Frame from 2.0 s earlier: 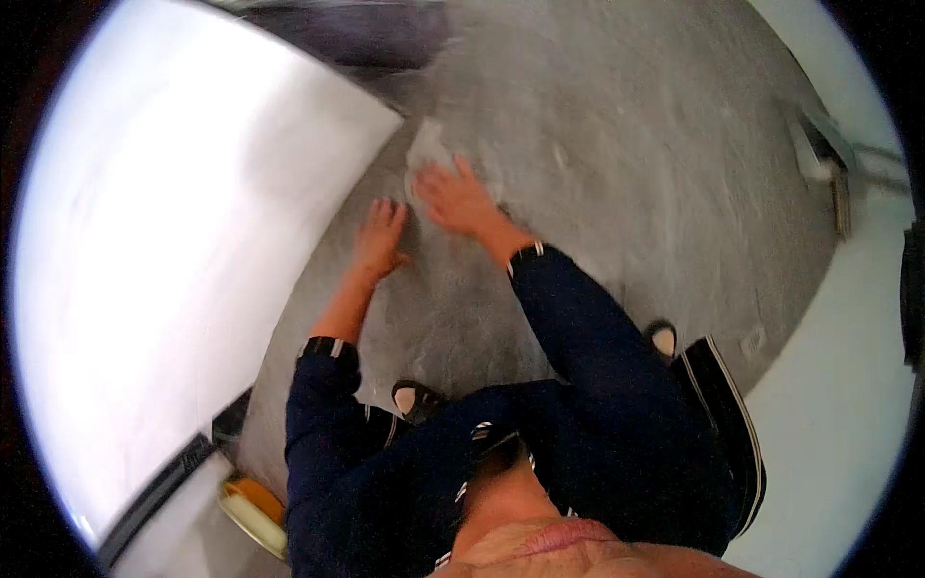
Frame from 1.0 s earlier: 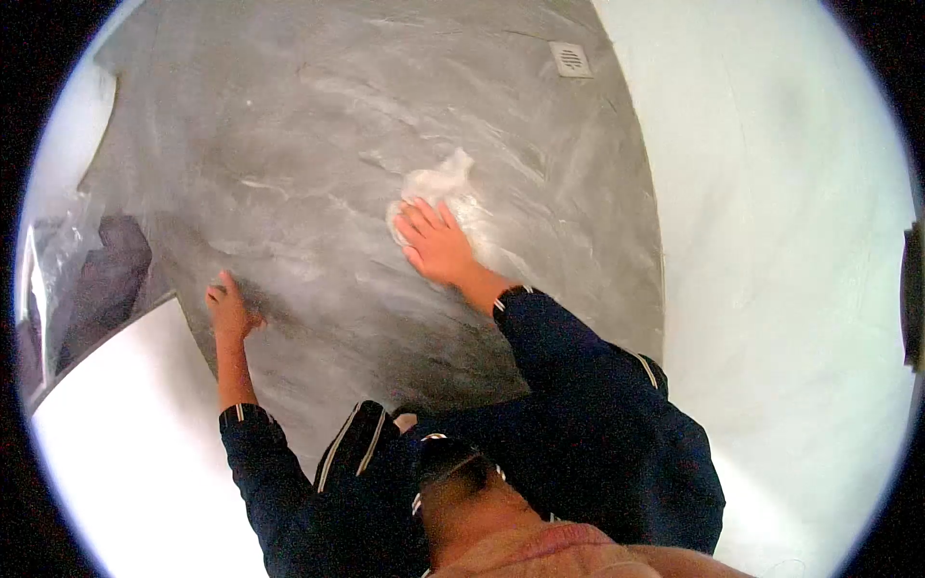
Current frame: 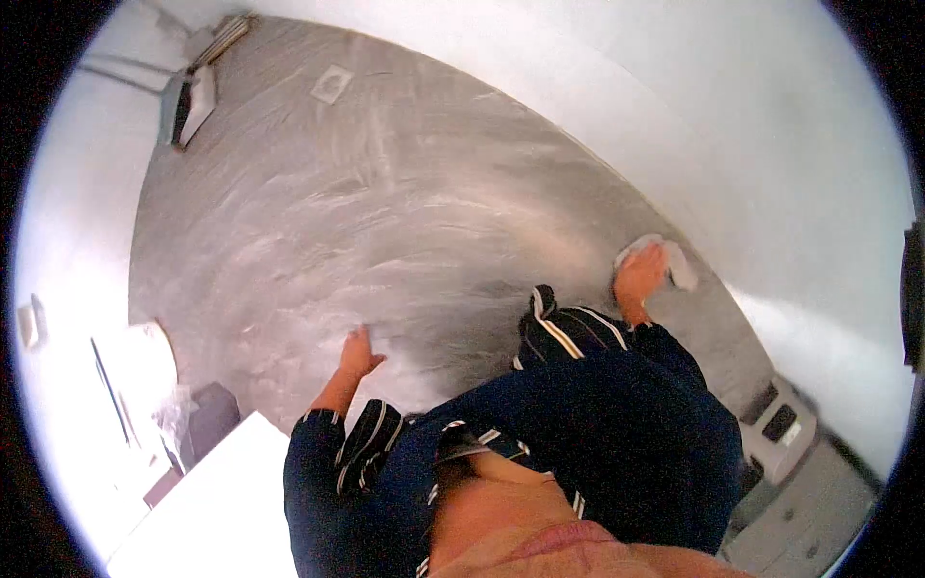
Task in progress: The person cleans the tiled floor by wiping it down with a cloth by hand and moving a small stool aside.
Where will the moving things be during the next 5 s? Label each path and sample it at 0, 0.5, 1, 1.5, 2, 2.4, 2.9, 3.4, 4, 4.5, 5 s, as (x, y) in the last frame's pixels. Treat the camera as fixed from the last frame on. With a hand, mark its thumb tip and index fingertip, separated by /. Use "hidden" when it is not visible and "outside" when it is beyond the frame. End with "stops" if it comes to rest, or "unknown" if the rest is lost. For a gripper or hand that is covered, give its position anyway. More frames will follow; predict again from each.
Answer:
light gray cleaning cloth: (662, 259) (473, 218) (381, 333) (441, 399) (412, 331) (388, 447) (345, 369) (419, 399) (270, 237) (260, 324) (368, 392)
left hand: (384, 361)/(361, 328) (388, 431)/(356, 401) (380, 426)/(358, 401) (392, 425)/(395, 409) (366, 425)/(361, 412) (370, 431)/(366, 419) (357, 380)/(343, 370) (413, 408)/(420, 400) (273, 244)/(275, 234) (273, 333)/(263, 324) (387, 407)/(375, 395)
right hand: (626, 246)/(644, 234) (464, 227)/(465, 204) (390, 360)/(383, 349) (448, 399)/(449, 387) (418, 354)/(409, 339) (387, 434)/(376, 427) (438, 336)/(446, 320) (412, 329)/(417, 311) (394, 299)/(392, 280) (409, 291)/(402, 275) (471, 291)/(469, 276)

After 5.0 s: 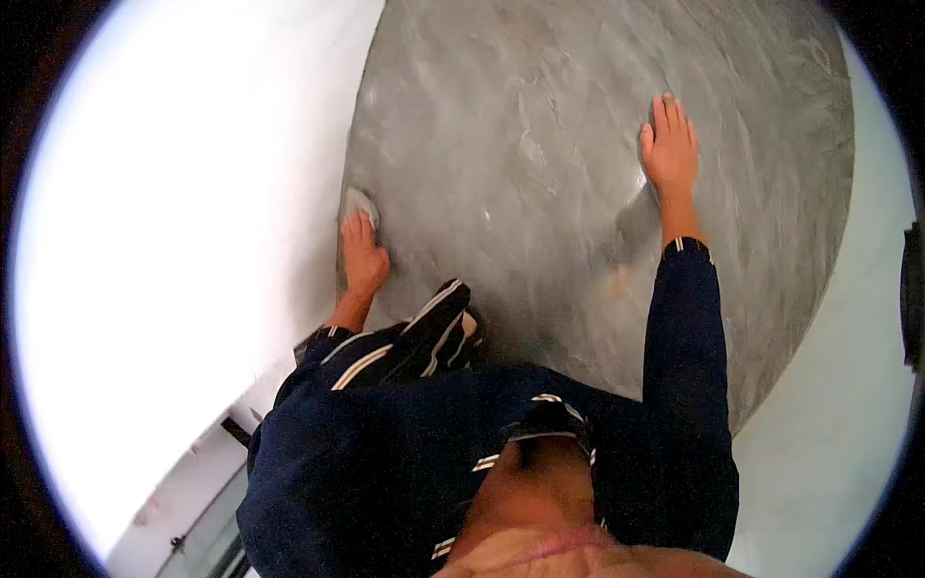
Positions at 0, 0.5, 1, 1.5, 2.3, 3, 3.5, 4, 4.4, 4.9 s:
light gray cleaning cloth: (360, 208) (466, 224) (535, 331) (568, 140) (686, 121) (672, 73) (552, 88) (525, 15) (626, 81) (747, 172)
left hand: (373, 252)/(366, 219) (460, 261)/(470, 237) (501, 349)/(492, 321) (474, 342)/(477, 318) (340, 252)/(340, 244) (375, 302)/(371, 269) (399, 343)/(381, 314) (501, 425)/(474, 399) (425, 324)/(410, 301) (374, 309)/(364, 295)
right hand: (646, 132)/(658, 104) (563, 346)/(569, 323) (541, 303)/(538, 292) (567, 173)/(568, 149) (700, 122)/(701, 118) (666, 75)/(675, 66) (568, 93)/(551, 81) (538, 41)/(521, 29) (630, 100)/(622, 83) (743, 176)/(754, 178)

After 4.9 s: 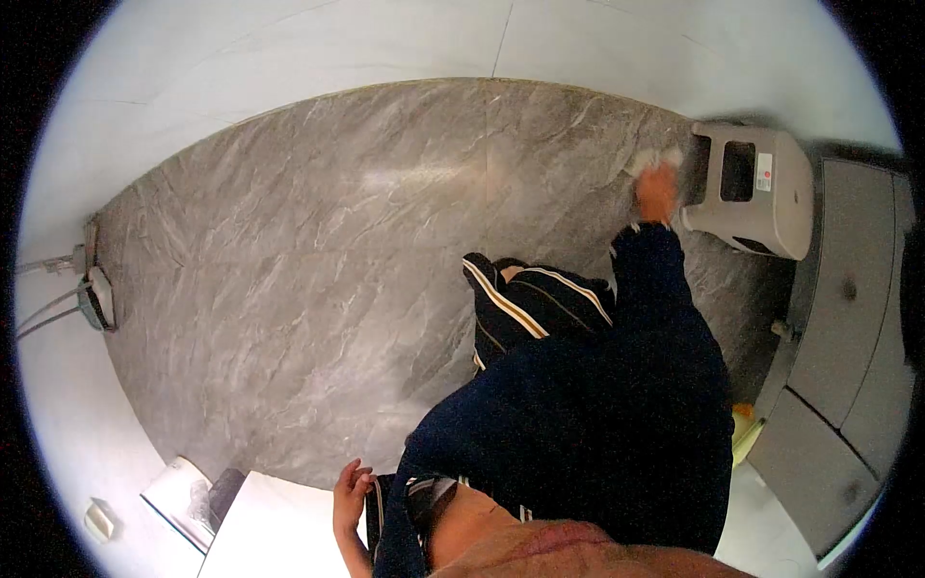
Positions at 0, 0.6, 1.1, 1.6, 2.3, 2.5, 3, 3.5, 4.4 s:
light gray cleaning cloth: (653, 162) (496, 213) (501, 103) (647, 190) (436, 263) (476, 272) (424, 260) (495, 272) (654, 195)
left hand: (367, 476)/(359, 461) (375, 446)/(369, 424) (364, 393)/(363, 377) (378, 365)/(376, 347) (423, 399)/(426, 363) (442, 382)/(445, 345) (503, 385)/(511, 343) (376, 375)/(347, 334) (536, 439)/(513, 414)
right hand: (648, 170)/(663, 163) (501, 227)/(482, 211) (501, 126)/(487, 107) (646, 186)/(638, 185) (447, 273)/(433, 262) (482, 280)/(466, 276) (435, 289)/(421, 273) (506, 310)/(496, 285) (653, 219)/(653, 201)

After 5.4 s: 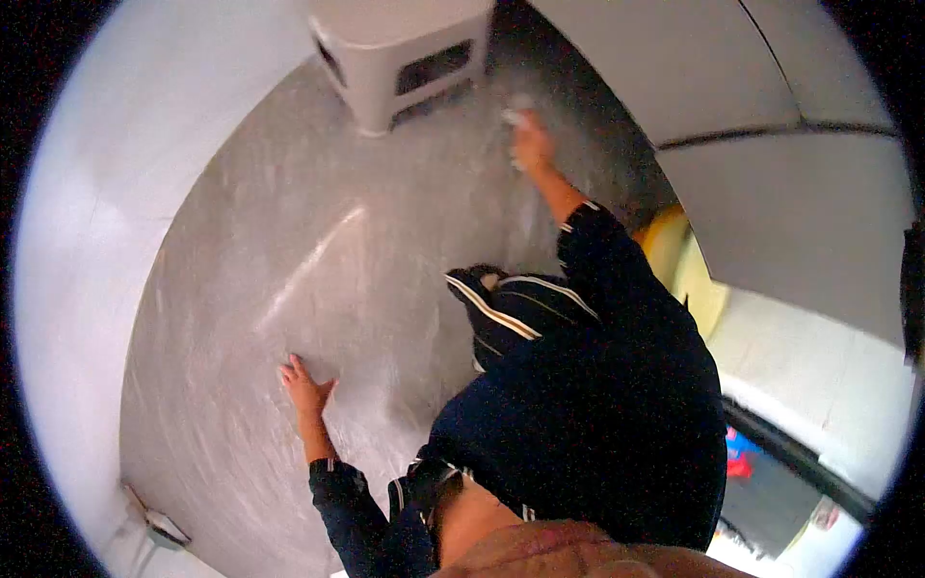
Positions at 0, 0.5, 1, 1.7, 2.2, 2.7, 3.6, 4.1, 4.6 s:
light gray cleaning cloth: (517, 123) (490, 143) (533, 166) (644, 197) (613, 149) (594, 127) (415, 99) (218, 211) (371, 113)
small beige plastic stool: (405, 51) (405, 51) (405, 51) (538, 70) (239, 338) (233, 435) stops
left hand: (331, 387)/(287, 359) (361, 387)/(311, 349) (353, 344)/(324, 325) (458, 99)/(474, 107) (240, 412)/(232, 385) (324, 432)/(318, 428) (350, 350)/(324, 335) (354, 337)/(326, 321) (339, 337)/(314, 325)
right hand: (515, 129)/(511, 117) (491, 185)/(486, 163) (541, 194)/(533, 178) (627, 209)/(638, 194) (607, 168)/(614, 155) (581, 141)/(590, 126) (389, 108)/(393, 86) (221, 238)/(204, 234) (376, 124)/(369, 108)

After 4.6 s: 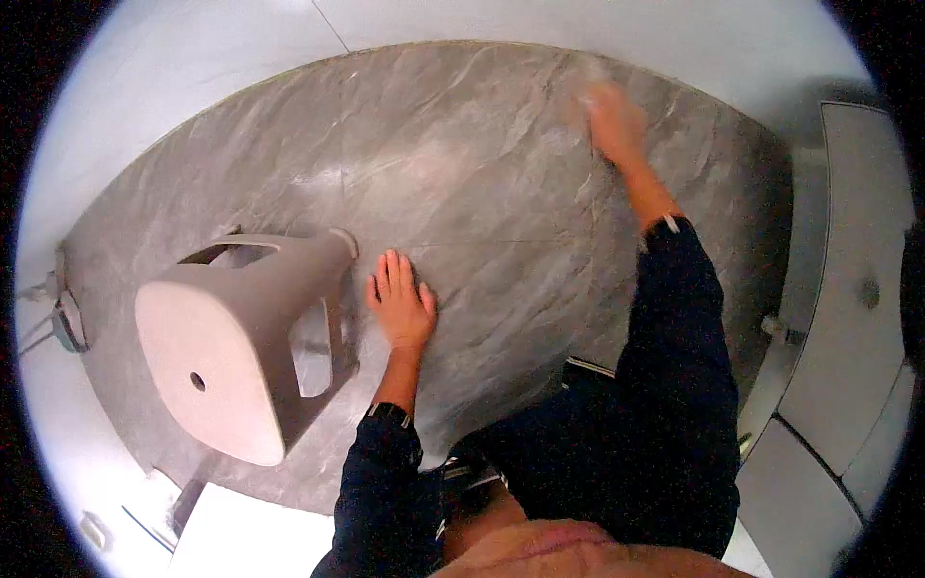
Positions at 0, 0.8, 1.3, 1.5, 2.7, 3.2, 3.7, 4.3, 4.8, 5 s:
light gray cleaning cloth: (596, 94) (372, 193) (723, 251) (660, 173) (441, 382) (673, 260) (420, 342) (349, 375) (313, 413) (267, 437)
small beige plastic stool: (243, 340) (243, 340) (243, 340) (243, 340) (262, 326) (219, 324) (175, 369) stops
left hand: (421, 286)/(403, 258) (421, 290)/(406, 266) (417, 301)/(402, 277) (415, 306)/(399, 283) (333, 367)/(299, 358) (294, 380)/(269, 376) (324, 393)/(288, 380) (313, 466)/(284, 466) (308, 502)/(282, 509) (281, 514)/(258, 520)
right hand: (594, 108)/(597, 87) (391, 214)/(375, 202) (701, 235)/(709, 235) (636, 174)/(646, 168) (452, 390)/(433, 387) (638, 236)/(647, 223) (428, 366)/(411, 353) (376, 389)/(350, 392) (337, 422)/(314, 431) (292, 450)/(273, 457)

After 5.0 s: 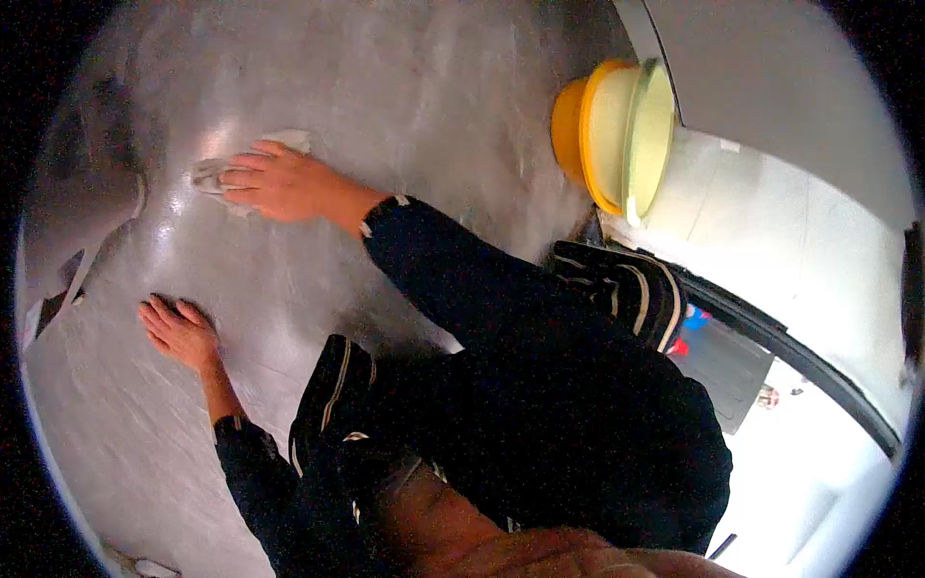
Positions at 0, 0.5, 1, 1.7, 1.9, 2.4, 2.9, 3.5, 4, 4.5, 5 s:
light gray cleaning cloth: (243, 171) (363, 185) (528, 67) (539, 73) (531, 64) (308, 205) (431, 239) (402, 304) (552, 95) (379, 63) (415, 135)
left hand: (179, 301)/(151, 295) (257, 307)/(242, 290) (380, 316)/(375, 294) (357, 394)/(325, 356) (350, 375)/(310, 335) (359, 373)/(316, 329) (352, 354)/(311, 310) (347, 350)/(302, 306) (344, 354)/(298, 313) (349, 363)/(304, 316) (354, 361)/(308, 315)
right hand: (254, 203)/(231, 197) (378, 197)/(363, 194) (511, 92)/(521, 67) (530, 93)/(536, 69) (516, 80)/(525, 59) (321, 223)/(316, 216) (459, 237)/(445, 232) (405, 314)/(390, 312) (539, 120)/(547, 99) (374, 78)/(373, 68) (419, 153)/(416, 136)

